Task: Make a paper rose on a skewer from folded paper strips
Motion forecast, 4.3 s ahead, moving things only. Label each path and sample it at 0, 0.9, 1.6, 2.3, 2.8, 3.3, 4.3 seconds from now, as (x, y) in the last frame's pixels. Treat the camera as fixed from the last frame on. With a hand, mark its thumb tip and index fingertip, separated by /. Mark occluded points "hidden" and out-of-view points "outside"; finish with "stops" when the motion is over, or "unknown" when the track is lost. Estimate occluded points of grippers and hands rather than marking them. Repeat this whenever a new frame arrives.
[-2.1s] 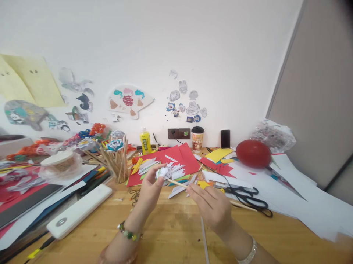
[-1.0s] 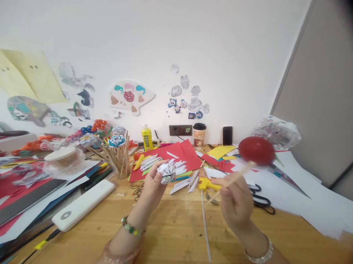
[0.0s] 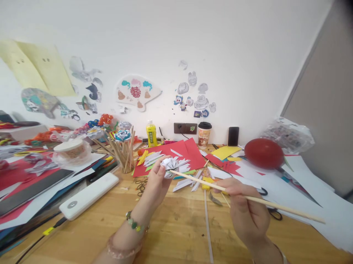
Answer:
white and green paper rose: (168, 167) (167, 166) (169, 167) (202, 195) (213, 198) (210, 198) (159, 146)
wooden skewer: (236, 194) (207, 206) (230, 182) hidden hidden hidden (194, 180)
left hand: (165, 165)/(169, 159) (164, 165)/(165, 159) (169, 175)/(170, 159) (218, 215)/(205, 174) (226, 214)/(218, 180) (226, 211)/(218, 188) (164, 148)/(166, 148)
right hand: (237, 196)/(228, 191) (215, 225)/(209, 215) (231, 179)/(223, 179) (200, 175)/(191, 177) (209, 174)/(195, 181) (204, 175)/(191, 182) (193, 184)/(187, 185)

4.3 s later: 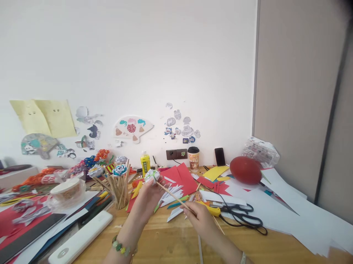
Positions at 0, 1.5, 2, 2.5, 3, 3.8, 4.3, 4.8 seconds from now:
white and green paper rose: (152, 177) (171, 213) (170, 213) (170, 213) (170, 211) (162, 203) (159, 201) (151, 194)
wooden skewer: (184, 205) (171, 231) (171, 231) (171, 231) (171, 231) (171, 231) (171, 231) (172, 222)
yellow hot glue gun: (210, 209) (211, 194) (199, 217) (204, 224) (201, 223) (207, 210) (201, 209) (201, 209)
left hand: (156, 178)/(158, 177) (168, 212)/(171, 205) (166, 214)/(172, 209) (167, 216)/(170, 209) (168, 217)/(169, 208) (161, 205)/(160, 199) (159, 202)/(158, 197) (151, 192)/(149, 191)
right hand: (184, 209)/(179, 211) (203, 197)/(202, 195) (192, 213)/(196, 224) (195, 223)/(203, 233) (193, 223)/(202, 231) (214, 207)/(209, 203) (181, 252)/(183, 258) (191, 241)/(182, 236)

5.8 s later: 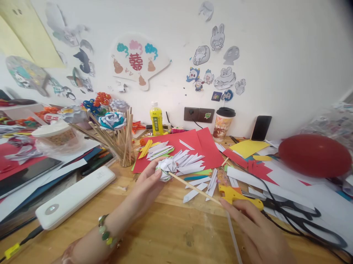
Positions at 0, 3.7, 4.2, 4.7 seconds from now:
white and green paper rose: (167, 168) hidden hidden (319, 225)

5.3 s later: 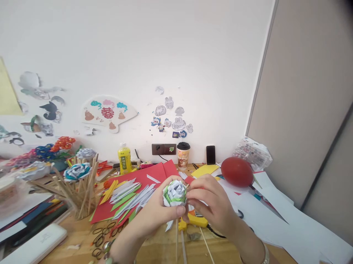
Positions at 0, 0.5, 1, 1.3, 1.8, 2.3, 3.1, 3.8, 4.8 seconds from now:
wooden skewer: (176, 241) (177, 239) (177, 238) (178, 239) (177, 237) (178, 237) (172, 240) (172, 235) (171, 235)
left hand: (187, 212)/(183, 189) (186, 213)/(184, 192) (186, 218)/(185, 194) (187, 219)/(184, 195) (188, 216)/(184, 193) (189, 217)/(185, 191) (184, 220)/(184, 193) (180, 209)/(182, 191) (182, 207)/(181, 191)
right hand: (191, 199)/(186, 200) (190, 199)/(186, 202) (187, 203)/(187, 205) (189, 204)/(189, 206) (187, 203)/(188, 196) (187, 206)/(190, 194) (187, 209)/(188, 207) (188, 202)/(187, 203) (188, 201)/(186, 207)

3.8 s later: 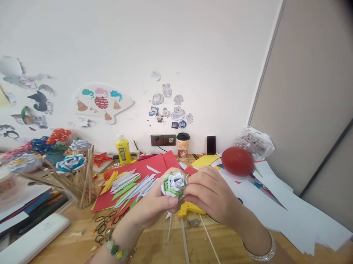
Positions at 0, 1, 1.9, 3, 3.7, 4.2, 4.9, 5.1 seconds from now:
white and green paper rose: (175, 185) (174, 184) (175, 185) (175, 185) (174, 193) (176, 184) stops
wooden skewer: (170, 226) (169, 226) (171, 228) (171, 229) (170, 235) (171, 230) stops
left hand: (178, 200)/(180, 182) (180, 199)/(180, 182) (181, 200)/(180, 185) (181, 198)/(178, 188) (174, 210)/(183, 201) (180, 195)/(185, 187) (179, 193)/(179, 195) (180, 193)/(180, 195)
right hand: (186, 194)/(185, 194) (186, 192)/(184, 198) (187, 196)/(185, 199) (186, 194)/(188, 198) (187, 200)/(175, 185) (187, 188)/(184, 180) (187, 189)/(186, 193) (188, 187)/(187, 195)

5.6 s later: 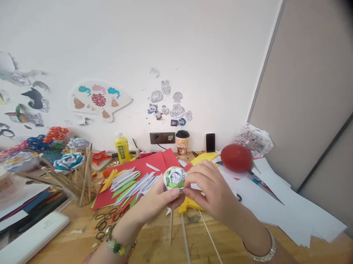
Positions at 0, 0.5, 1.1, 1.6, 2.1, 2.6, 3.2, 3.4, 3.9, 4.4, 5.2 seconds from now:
left hand: (181, 190)/(180, 191) (180, 188)/(179, 192) (181, 186)/(178, 191) (181, 186)/(178, 191) (173, 190)/(183, 195) (172, 186)/(182, 193) (174, 191)/(181, 196) (186, 196)/(180, 194) stops
right hand: (186, 185)/(187, 190) (184, 186)/(189, 190) (183, 185)/(186, 190) (184, 182)/(187, 190) (188, 185)/(179, 173) (184, 187)/(185, 183) (185, 186)/(185, 188) (186, 185)/(186, 189) (185, 185)/(187, 190) (190, 187)/(187, 193) (187, 186)/(186, 190)

